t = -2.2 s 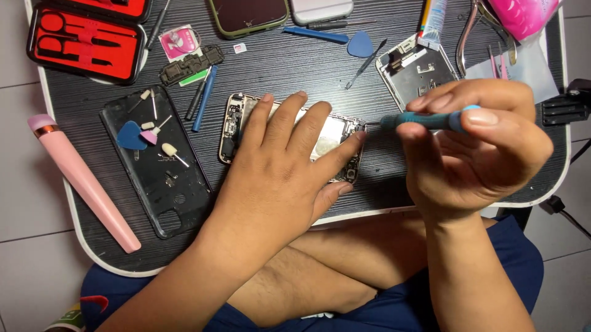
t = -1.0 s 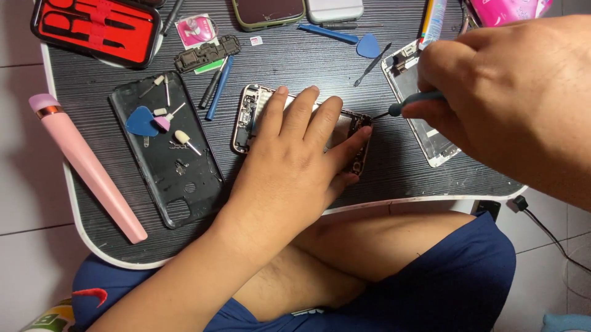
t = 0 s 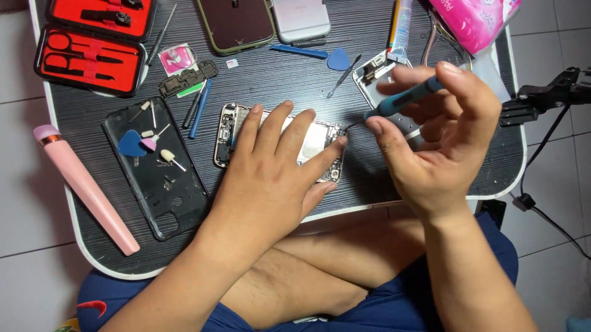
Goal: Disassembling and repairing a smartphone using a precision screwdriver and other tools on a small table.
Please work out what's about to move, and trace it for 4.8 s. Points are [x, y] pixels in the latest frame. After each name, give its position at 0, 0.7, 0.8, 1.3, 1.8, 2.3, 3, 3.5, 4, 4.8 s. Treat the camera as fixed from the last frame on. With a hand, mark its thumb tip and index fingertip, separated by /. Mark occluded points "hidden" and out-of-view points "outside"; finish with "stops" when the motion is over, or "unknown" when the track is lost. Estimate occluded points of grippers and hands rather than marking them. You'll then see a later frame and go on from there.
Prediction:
teal precision screwdriver: [399, 101] [433, 92] [440, 91] [460, 94] [428, 124] [386, 135] [374, 139] [374, 140] [350, 145] [340, 143]
opened smartphone chassis: [281, 143] [292, 144] [296, 148] [301, 148] [288, 147] [294, 148] [295, 146] [295, 144] [295, 144] [289, 150]
left hand: [332, 183]/[338, 137] [344, 179]/[328, 137] [352, 175]/[330, 134] [288, 188]/[277, 129] [308, 195]/[271, 151] [295, 210]/[297, 174] [298, 213]/[302, 165] stops
right hand: [369, 123]/[444, 74] [436, 96]/[503, 47] [452, 92]/[496, 47] [468, 98]/[532, 59] [416, 129]/[508, 96] [363, 153]/[437, 116] [352, 156]/[424, 128] [353, 156]/[422, 132] [343, 155]/[354, 121] [357, 144]/[381, 132]

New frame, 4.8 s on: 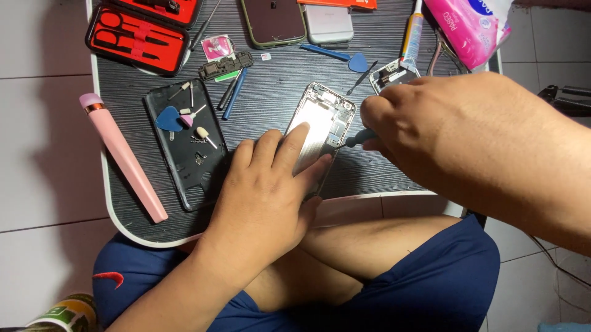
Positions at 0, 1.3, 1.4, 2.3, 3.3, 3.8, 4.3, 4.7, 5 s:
teal precision screwdriver: [364, 136] [393, 134] [391, 133] [371, 142] [369, 139] [400, 127] [434, 113] [463, 101] [562, 115]
opened smartphone chassis: [314, 143] [333, 156] [330, 155] [336, 164] [334, 164] [332, 164] [332, 165] [333, 162] [324, 165]
left hand: [316, 201]/[325, 153] [331, 203]/[350, 174] [321, 192]/[346, 155] [354, 200]/[346, 142] [354, 201]/[344, 143] [353, 203]/[344, 143] [353, 203]/[343, 143] [351, 201]/[338, 140] [347, 203]/[340, 138]
right hand: [380, 137]/[399, 128] [403, 142]/[408, 120] [400, 139]/[414, 124] [392, 155]/[407, 139] [386, 142]/[412, 135] [395, 138]/[401, 125] [377, 143]/[408, 141] [456, 121]/[464, 82] [590, 124]/outside

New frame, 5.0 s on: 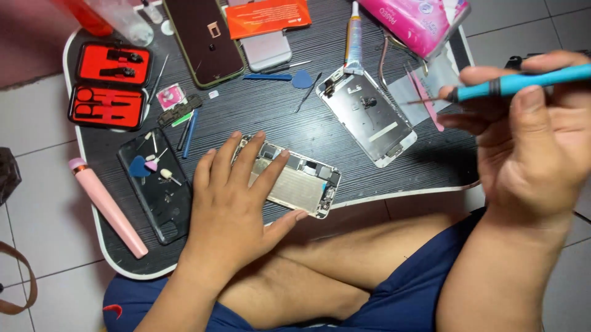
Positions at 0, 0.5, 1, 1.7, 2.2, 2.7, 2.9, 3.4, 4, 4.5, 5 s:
teal precision screwdriver: [503, 87] [476, 107] [506, 107] [483, 123] [415, 183] [414, 194] [414, 195] [409, 189] [234, 131] [196, 136] [197, 140]
opened smartphone chassis: [284, 177] [285, 178] [273, 170] [273, 170] [273, 170] [273, 170] [273, 170] [273, 170] [273, 170] [265, 173] [266, 173]
left hand: [304, 211]/[285, 150] [314, 209]/[304, 147] [398, 160]/[397, 118] [342, 167]/[348, 160] [292, 197]/[305, 191] [295, 198]/[305, 192] [297, 197]/[305, 190] [289, 195]/[311, 172] [212, 213]/[187, 177] [213, 214]/[194, 174] [217, 212]/[198, 171]
right hand: [532, 92]/[541, 62] [450, 123]/[544, 81] [470, 123]/[582, 81] [441, 139]/[574, 96] [362, 192]/[496, 179] [360, 200]/[404, 175] [361, 199]/[491, 206] [361, 190]/[467, 190] [245, 155]/[230, 97] [218, 158]/[167, 118] [215, 159]/[167, 122]

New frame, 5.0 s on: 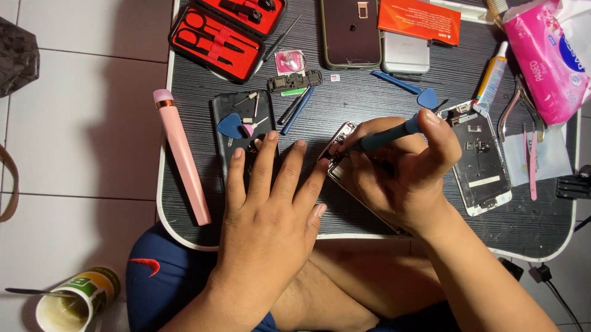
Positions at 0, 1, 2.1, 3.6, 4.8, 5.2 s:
teal precision screwdriver: [383, 137] [355, 140] [345, 145] outside [509, 154] [511, 164]
opened smartphone chassis: [369, 180] [374, 179] [370, 181] [374, 186] [381, 185] [394, 183]
right hand: [353, 155]/[424, 122] [369, 160]/[393, 134] [372, 145]/[374, 138] outside [518, 177]/[530, 166] [497, 156]/[502, 141]

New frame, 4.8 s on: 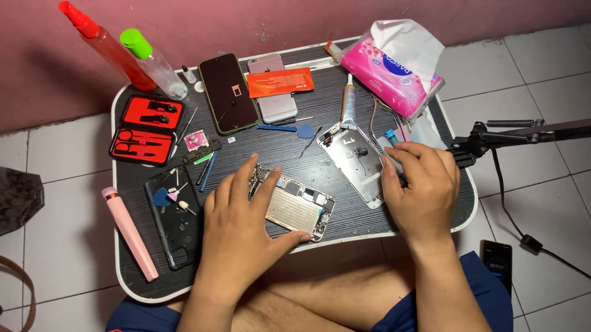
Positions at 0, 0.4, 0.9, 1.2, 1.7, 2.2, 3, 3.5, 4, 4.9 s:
teal precision screwdriver: [394, 143] [399, 150] [405, 158] [409, 163] stops
opened smartphone chassis: [288, 203] [293, 198] [295, 197] [292, 208] [281, 204] [292, 212] [303, 230] [286, 225] [286, 231] [294, 232]
small metal bracket: [348, 140] [348, 140] [381, 130] [404, 124] [441, 147] [447, 144] [320, 194] [323, 190] [307, 196] [289, 186]
left hand: [308, 236]/[276, 169] [299, 225]/[269, 162] [301, 233]/[314, 180] [306, 238]/[311, 179] [297, 207]/[284, 178] [288, 197]/[285, 164] [299, 221]/[291, 171] [289, 210]/[267, 165] [292, 209]/[266, 175] [319, 250]/[289, 199]
right hand: [386, 160]/[389, 149] [374, 149]/[370, 137] [362, 139]/[366, 132] [416, 137]/[418, 129] [438, 161]/[446, 151] [446, 155]/[448, 145] [329, 205]/[335, 191] [328, 202]/[332, 193] [312, 210]/[314, 202] [303, 202]/[296, 186]

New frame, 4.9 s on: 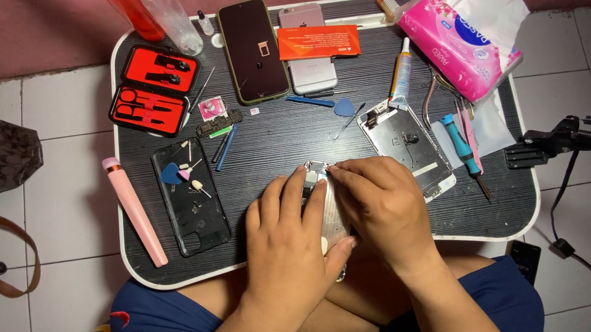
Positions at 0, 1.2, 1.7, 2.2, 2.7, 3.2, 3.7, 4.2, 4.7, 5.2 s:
opened smartphone chassis: [323, 221] [322, 217] [322, 219] [322, 220] [323, 218] [329, 218] [329, 218] [331, 219] [315, 211] [312, 185]
left hand: [350, 244]/[323, 184] [356, 251]/[315, 195] [359, 241]/[322, 171] [351, 237]/[325, 173] [340, 229]/[324, 171] [343, 227]/[321, 166] [347, 227]/[321, 167] [348, 230]/[325, 166] [342, 253]/[331, 174] [299, 219]/[326, 167]
right hand: [338, 188]/[334, 170] [340, 186]/[341, 173] [336, 185]/[342, 177] [339, 181]/[343, 174] [336, 176]/[341, 168] [343, 178]/[336, 168] [339, 176]/[346, 165] [341, 176]/[346, 166] [337, 181]/[349, 166] [413, 164]/[425, 153]

